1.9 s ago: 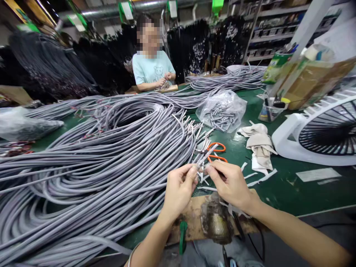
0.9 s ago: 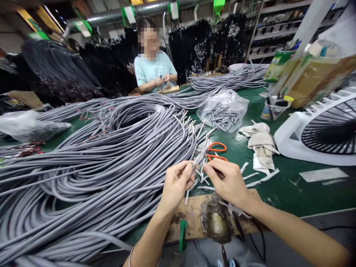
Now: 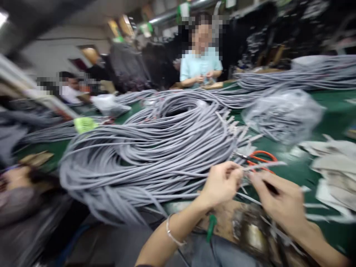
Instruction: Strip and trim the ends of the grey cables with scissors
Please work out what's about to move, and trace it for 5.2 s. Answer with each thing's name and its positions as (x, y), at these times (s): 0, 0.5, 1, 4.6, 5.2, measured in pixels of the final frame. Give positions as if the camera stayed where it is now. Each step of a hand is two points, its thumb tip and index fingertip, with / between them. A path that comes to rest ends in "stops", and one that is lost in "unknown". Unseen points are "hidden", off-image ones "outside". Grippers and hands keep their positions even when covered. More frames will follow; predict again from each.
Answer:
short grey cable piece: (253, 168) (249, 164) (246, 161) (251, 160) (245, 155)
left hand: (245, 170)/(245, 176) (243, 166)/(242, 171) (244, 165)/(239, 174) (261, 174)/(249, 169) (244, 163)/(242, 159)
right hand: (249, 179)/(248, 185) (249, 175)/(246, 177) (255, 171)/(248, 175) (256, 152)/(260, 163) (256, 166)/(250, 165)

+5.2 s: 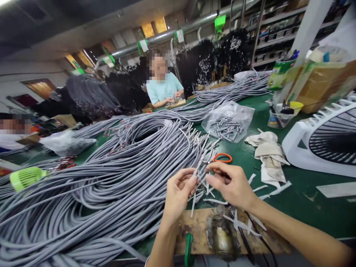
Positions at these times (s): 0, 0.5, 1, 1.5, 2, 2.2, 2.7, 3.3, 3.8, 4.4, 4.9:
short grey cable piece: (198, 168) (202, 170) (201, 172) (200, 170) (201, 171) (205, 173) (201, 171) (207, 175) (201, 170) (199, 166) (203, 172)
left hand: (197, 176)/(198, 171) (199, 177)/(201, 175) (199, 176)/(199, 179) (196, 177)/(198, 174) (197, 178)/(199, 176) (201, 180)/(202, 178) (197, 179)/(199, 177) (204, 183)/(205, 183) (197, 175)/(199, 178) (197, 173)/(198, 178) (197, 177)/(200, 180)
right hand: (206, 176)/(205, 176) (202, 178)/(202, 179) (203, 183)/(197, 181) (208, 175)/(207, 178) (209, 175)/(208, 180) (208, 176)/(207, 181) (210, 175)/(210, 182) (207, 177)/(208, 187) (211, 173)/(210, 177) (207, 191)/(206, 198) (207, 177)/(206, 182)

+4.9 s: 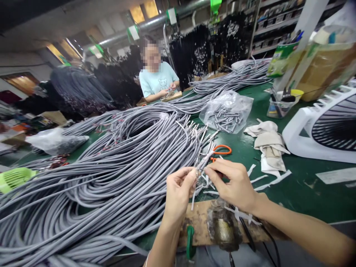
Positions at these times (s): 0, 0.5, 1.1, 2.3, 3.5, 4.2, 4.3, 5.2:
short grey cable piece: (202, 165) (202, 165) (202, 165) (198, 166) (201, 163) (186, 165) (186, 162) (204, 174)
left hand: (196, 170)/(200, 173) (199, 172)/(200, 172) (198, 172)/(201, 174) (190, 167)/(193, 171) (194, 169)/(198, 175) (185, 164)/(185, 175) (187, 167)/(187, 177) (194, 171)/(196, 174)
right hand: (207, 170)/(205, 175) (206, 171)/(206, 176) (206, 170)/(207, 178) (202, 187)/(202, 195) (208, 168)/(206, 172) (202, 182)/(199, 188) (204, 169)/(202, 175) (205, 190)/(201, 191)

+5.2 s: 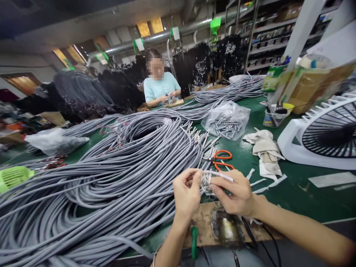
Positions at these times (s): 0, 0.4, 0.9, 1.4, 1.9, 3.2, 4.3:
short grey cable piece: (211, 173) (200, 168) (198, 166) (204, 170) (201, 165) (201, 161) (208, 167)
left hand: (202, 170)/(204, 174) (192, 166)/(195, 174) (203, 173)/(199, 183) (211, 177)/(205, 185) (204, 171)/(201, 180) (207, 174)/(195, 162) (203, 174)/(205, 171)
right hand: (213, 187)/(209, 188) (211, 201)/(208, 202) (216, 174)/(219, 182) (207, 174)/(207, 177) (213, 173)/(214, 175) (220, 157)/(226, 150) (220, 163)/(218, 163)

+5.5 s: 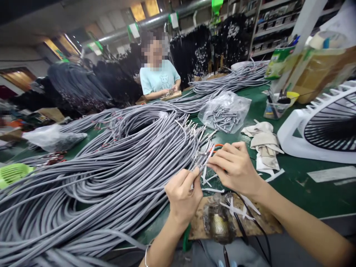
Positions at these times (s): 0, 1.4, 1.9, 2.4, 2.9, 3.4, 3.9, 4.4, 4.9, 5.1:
short grey cable piece: (202, 163) (201, 161) (200, 163) (188, 157) (193, 162) (199, 163) (196, 165) (202, 158) (201, 163) (200, 164)
left hand: (198, 175)/(202, 171) (201, 183)/(208, 194) (195, 178)/(186, 169) (187, 166)/(189, 159) (190, 171)/(191, 160) (196, 173)/(198, 164) (191, 170)/(196, 162) (199, 160)/(203, 161) (192, 160)/(194, 166) (190, 159)/(193, 167)
right hand: (210, 162)/(210, 165) (219, 148)/(215, 148) (198, 180)/(191, 151) (212, 151)/(209, 157) (196, 169)/(198, 182) (197, 168)/(203, 184) (208, 161)/(214, 178) (206, 162)/(212, 166) (199, 165)/(203, 177) (201, 168)/(202, 177)

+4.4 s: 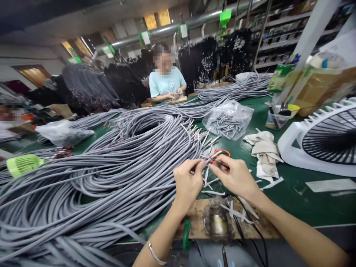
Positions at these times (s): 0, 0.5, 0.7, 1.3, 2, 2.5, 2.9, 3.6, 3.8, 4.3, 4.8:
short grey cable piece: (206, 160) (205, 165) (204, 165) (202, 169) (200, 166) (199, 169) (203, 164) (197, 159) (203, 161) (208, 163) (207, 165)
left hand: (204, 162)/(207, 163) (198, 161)/(199, 167) (195, 160)/(197, 169) (195, 162)/(197, 168) (180, 155)/(192, 162) (180, 155)/(200, 165) (200, 171)/(201, 164) (194, 165)/(197, 159) (197, 168)/(201, 162) (201, 171)/(205, 165) (203, 172)/(206, 169)
right hand: (210, 165)/(215, 169) (203, 167)/(206, 178) (205, 169)/(205, 178) (201, 176)/(201, 178) (197, 176)/(202, 162) (196, 183)/(199, 186) (217, 150)/(218, 155) (214, 186)/(214, 175) (226, 157)/(224, 157) (217, 168)/(211, 168) (204, 168)/(209, 173)

